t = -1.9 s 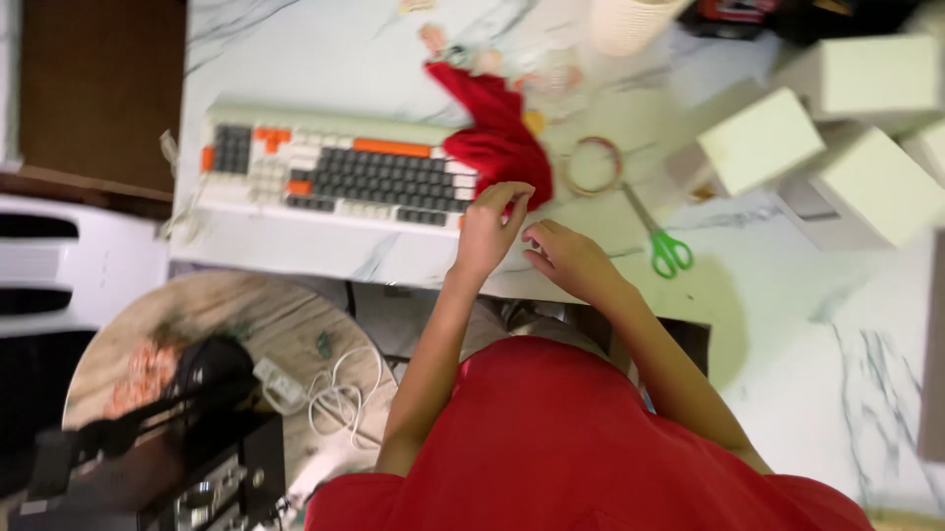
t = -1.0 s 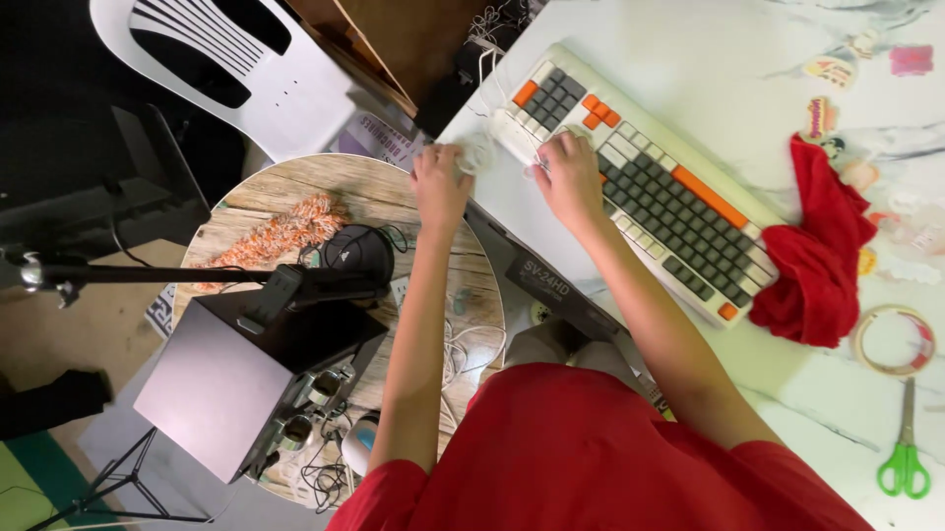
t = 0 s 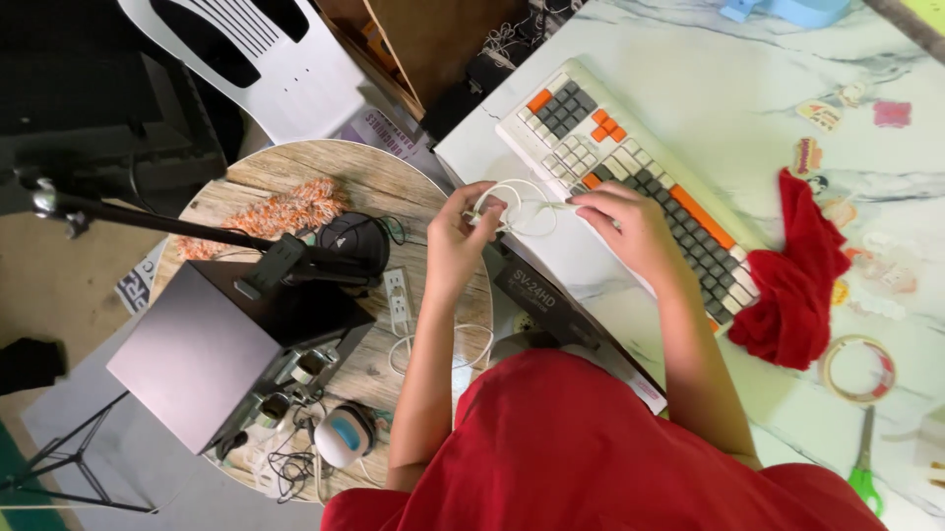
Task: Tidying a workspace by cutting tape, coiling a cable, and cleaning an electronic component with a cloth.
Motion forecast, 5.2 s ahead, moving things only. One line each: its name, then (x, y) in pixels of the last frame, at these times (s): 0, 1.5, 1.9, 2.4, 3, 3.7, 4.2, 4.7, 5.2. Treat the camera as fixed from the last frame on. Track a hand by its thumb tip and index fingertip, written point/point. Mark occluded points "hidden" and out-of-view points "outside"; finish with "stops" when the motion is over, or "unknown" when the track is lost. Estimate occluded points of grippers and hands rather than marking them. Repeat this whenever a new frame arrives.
white keyboard cable: (517, 209) (669, 351) (654, 388) (607, 367) (538, 399) (550, 456) (534, 419) (509, 390) (513, 372)
left hand: (495, 209)/(492, 185) (587, 373)/(597, 342) (620, 332)/(628, 319) (563, 352)/(591, 320) (517, 333)/(535, 326) (538, 422)/(560, 437) (541, 380)/(550, 382) (488, 307)/(506, 306) (458, 328)/(479, 336)
right hand: (578, 213)/(576, 201) (678, 300)/(673, 307) (666, 316)/(659, 347) (658, 349)/(645, 346) (560, 384)/(571, 383) (587, 375)/(600, 375) (561, 392)/(569, 390) (537, 400)/(554, 403) (602, 340)/(602, 349)

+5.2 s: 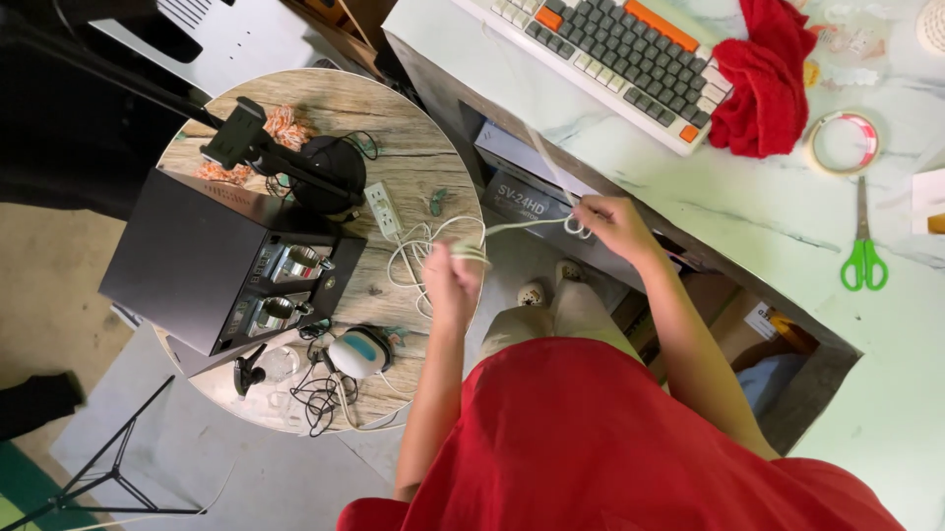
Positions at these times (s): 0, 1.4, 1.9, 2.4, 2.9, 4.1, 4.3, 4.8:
white keyboard cable: (495, 239) (509, 186) (564, 219) (519, 190) (472, 176) (502, 129) (518, 150) (448, 100)
left hand: (435, 245)/(458, 246) (476, 175)/(497, 176) (554, 235)/(572, 239) (509, 190)/(508, 192) (431, 179)/(459, 193) (500, 131)/(500, 153) (507, 132)/(516, 162) (461, 96)/(459, 88)
right hand: (575, 213)/(579, 224) (546, 237)/(542, 231) (561, 190)/(583, 182) (538, 236)/(546, 227) (529, 200)/(540, 193) (516, 144)/(512, 136) (518, 112)/(512, 114) (490, 109)/(477, 96)

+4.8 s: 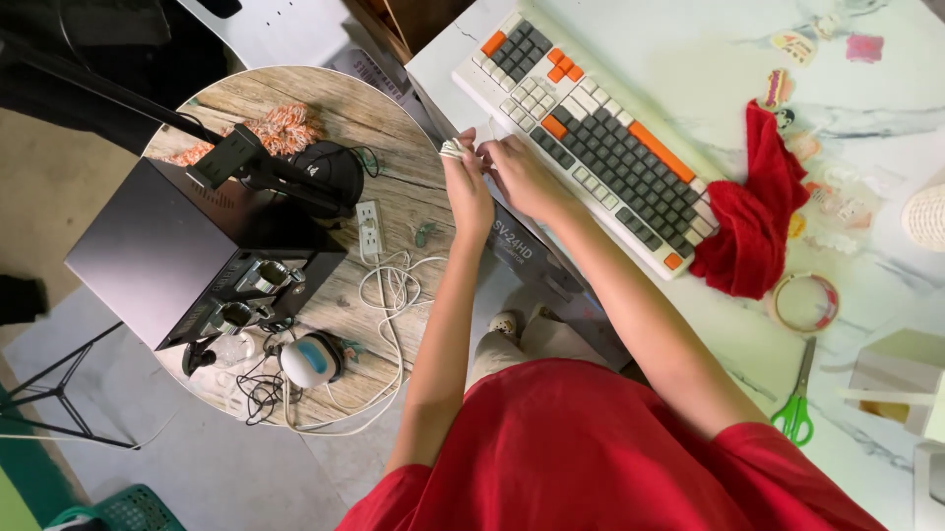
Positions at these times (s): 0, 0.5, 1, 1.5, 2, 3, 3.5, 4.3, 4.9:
white keyboard with grey and orange keys: (591, 145) (580, 166) (573, 173) (557, 177) (559, 188) (573, 186) (632, 173) (724, 245) (724, 245)
white keyboard cable: (455, 149) (473, 192) (471, 205) (449, 221) (447, 212) (491, 215) (545, 252) (660, 339) (647, 321)
left hand: (468, 150)/(471, 139) (485, 193)/(477, 216) (451, 180)/(462, 206) (442, 202)/(456, 223) (441, 184)/(448, 209) (486, 216)/(491, 207) (547, 248)/(546, 240) (661, 329)/(659, 338) (645, 306)/(649, 319)
right hand: (495, 168)/(484, 154) (513, 193)/(512, 145) (509, 200)/(494, 157) (459, 214)/(440, 194) (451, 215)/(446, 196) (540, 232)/(546, 210) (651, 232)/(652, 203) (676, 350)/(682, 325) (843, 426)/(846, 418)

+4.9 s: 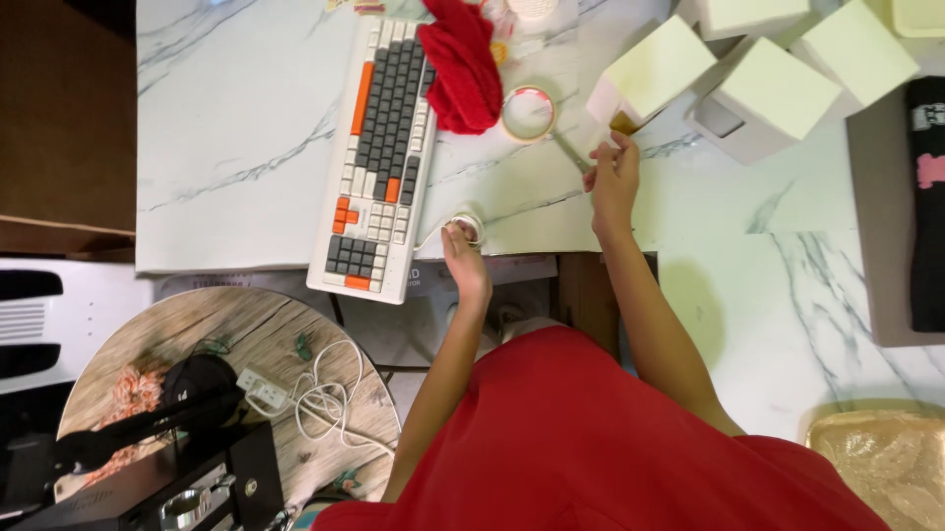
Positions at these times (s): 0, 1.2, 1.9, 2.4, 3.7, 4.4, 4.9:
white keyboard cable: (464, 230) (464, 232) (469, 230) (468, 239) (457, 250) stops
strip of masking tape: (610, 122) (605, 114) (483, 215) (466, 224) (459, 248) (464, 255) (456, 253)
left hand: (449, 225)/(465, 227) (450, 228)/(467, 229) (455, 222)/(471, 231) (459, 237)/(469, 232) (468, 261)/(445, 241) (458, 263)/(414, 238) (459, 265)/(422, 235)
right hand: (606, 144)/(607, 136) (614, 107)/(612, 114) (487, 211)/(489, 220) (467, 236)/(473, 215) (467, 244)/(473, 240) (462, 256)/(478, 250) (460, 258)/(480, 252)

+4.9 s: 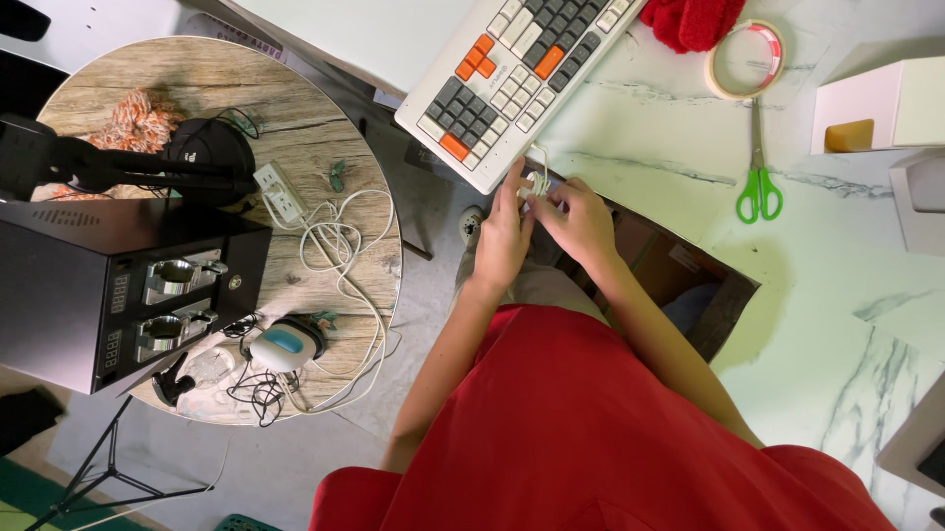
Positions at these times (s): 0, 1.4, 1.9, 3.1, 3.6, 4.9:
white keyboard cable: (534, 184) (529, 189) (542, 192) (548, 214) stops
strip of masking tape: (532, 195) (534, 201) (542, 203) (553, 213) stops
left hand: (530, 209)/(516, 160) (526, 202)/(512, 176) (538, 211)/(523, 190) (541, 207)/(534, 207) (550, 215)/(531, 205) (556, 201)/(555, 193)
right hand: (532, 202)/(552, 206) (545, 210)/(555, 209) (555, 212)/(563, 209) (568, 214)/(573, 209) (562, 215)/(568, 208) (555, 217)/(566, 200)

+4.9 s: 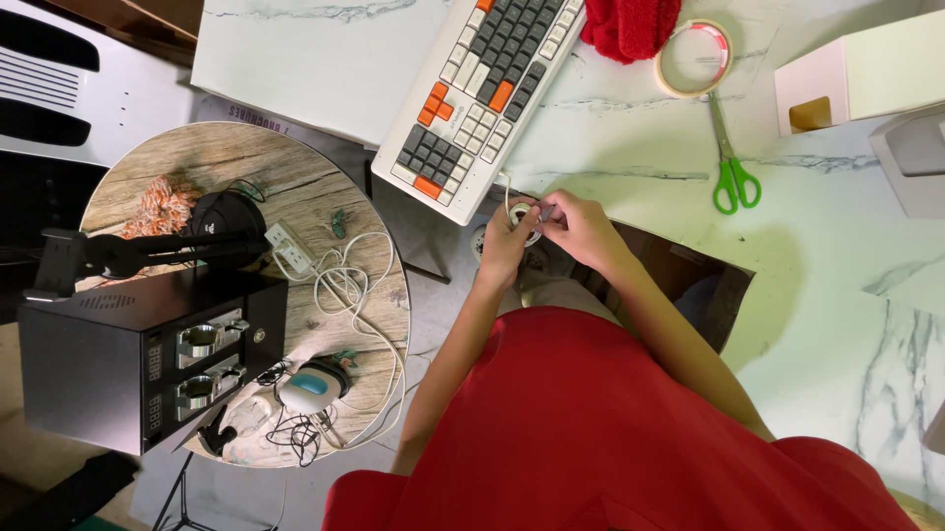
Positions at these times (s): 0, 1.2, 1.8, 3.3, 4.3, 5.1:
left hand: (536, 211)/(535, 204) (522, 218)/(522, 202) (513, 211)/(518, 191) (516, 203)/(523, 175) (525, 210)/(532, 198) (521, 210)/(531, 197)
right hand: (536, 226)/(544, 209) (534, 229)/(534, 225) (524, 229)/(523, 225) (526, 233)/(531, 220) (548, 209)/(545, 198) (543, 212)/(540, 194)

